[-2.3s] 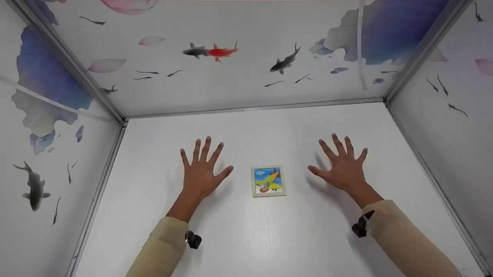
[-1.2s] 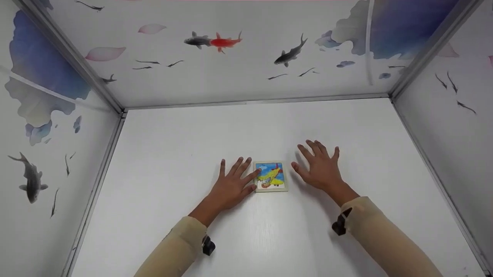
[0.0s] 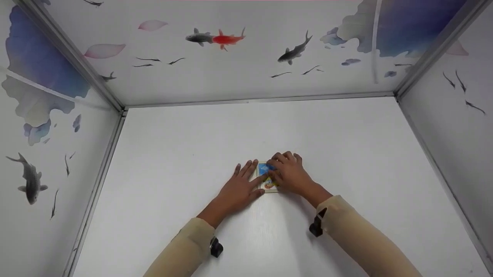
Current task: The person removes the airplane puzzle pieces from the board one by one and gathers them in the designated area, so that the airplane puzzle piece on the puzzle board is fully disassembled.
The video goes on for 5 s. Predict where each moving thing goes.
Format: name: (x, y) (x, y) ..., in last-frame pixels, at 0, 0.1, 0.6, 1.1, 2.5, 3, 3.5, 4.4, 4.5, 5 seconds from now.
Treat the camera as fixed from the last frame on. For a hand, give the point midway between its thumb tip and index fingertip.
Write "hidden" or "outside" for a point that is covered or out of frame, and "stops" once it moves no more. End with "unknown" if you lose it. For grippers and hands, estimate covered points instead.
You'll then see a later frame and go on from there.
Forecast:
blue corner puzzle piece with cloud: (263, 168) (263, 168) (263, 168) (263, 168) (262, 168) (262, 167) (262, 169) (285, 165) (291, 164) (302, 164)
right hand: (271, 168) (270, 168) (267, 168) (267, 168) (267, 168) (267, 168) (265, 169) (290, 165) (295, 163) (306, 164)

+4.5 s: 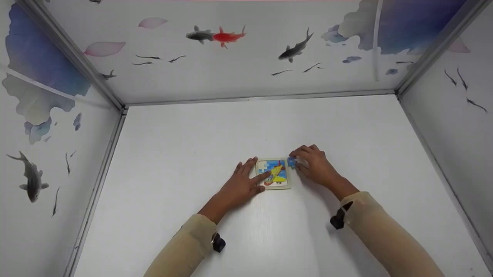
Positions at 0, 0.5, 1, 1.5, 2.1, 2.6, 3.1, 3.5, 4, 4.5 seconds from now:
blue corner puzzle piece with cloud: (292, 162) (303, 162) stops
right hand: (295, 161) (307, 162) (308, 163) (309, 163) (299, 161) (279, 164) (273, 166) stops

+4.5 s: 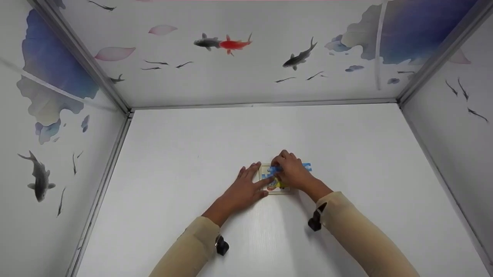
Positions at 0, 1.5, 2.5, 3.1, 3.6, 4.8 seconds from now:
blue sky edge puzzle piece: (274, 168) (282, 168) (315, 166) (320, 167) stops
right hand: (277, 170) (284, 169) (317, 168) (324, 168) (323, 168) (313, 166)

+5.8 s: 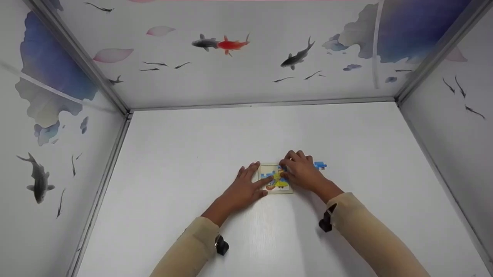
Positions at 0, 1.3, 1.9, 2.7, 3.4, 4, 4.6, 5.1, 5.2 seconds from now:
puzzle piece with red airplane tail: (283, 168) (283, 169) (292, 165) (312, 164) (325, 163) (333, 166) stops
right hand: (284, 171) (282, 171) (292, 167) (313, 165) (325, 164) (333, 166) stops

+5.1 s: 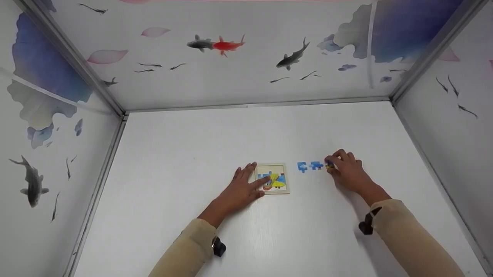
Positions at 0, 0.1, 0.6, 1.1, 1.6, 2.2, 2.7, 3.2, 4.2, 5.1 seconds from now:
puzzle piece with yellow wing tip: (261, 176) (261, 176) (261, 176) (261, 176) (261, 176) (263, 178) (264, 178) (263, 177) (279, 175) (304, 180)
right hand: (329, 166) (329, 166) (316, 165) (282, 175) (267, 180) (264, 179) (263, 179) (264, 178) (279, 177) (306, 183)

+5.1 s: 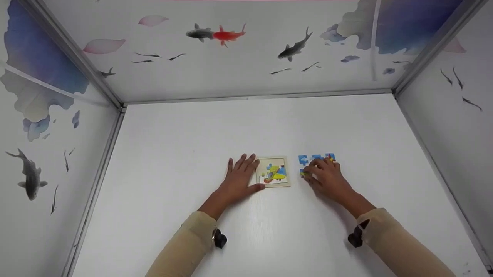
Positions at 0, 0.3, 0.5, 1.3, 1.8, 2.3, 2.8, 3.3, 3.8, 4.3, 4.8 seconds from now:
right hand: (307, 176) (307, 175) (307, 175) (307, 174) (307, 174) (307, 174) (298, 172) (276, 170) stops

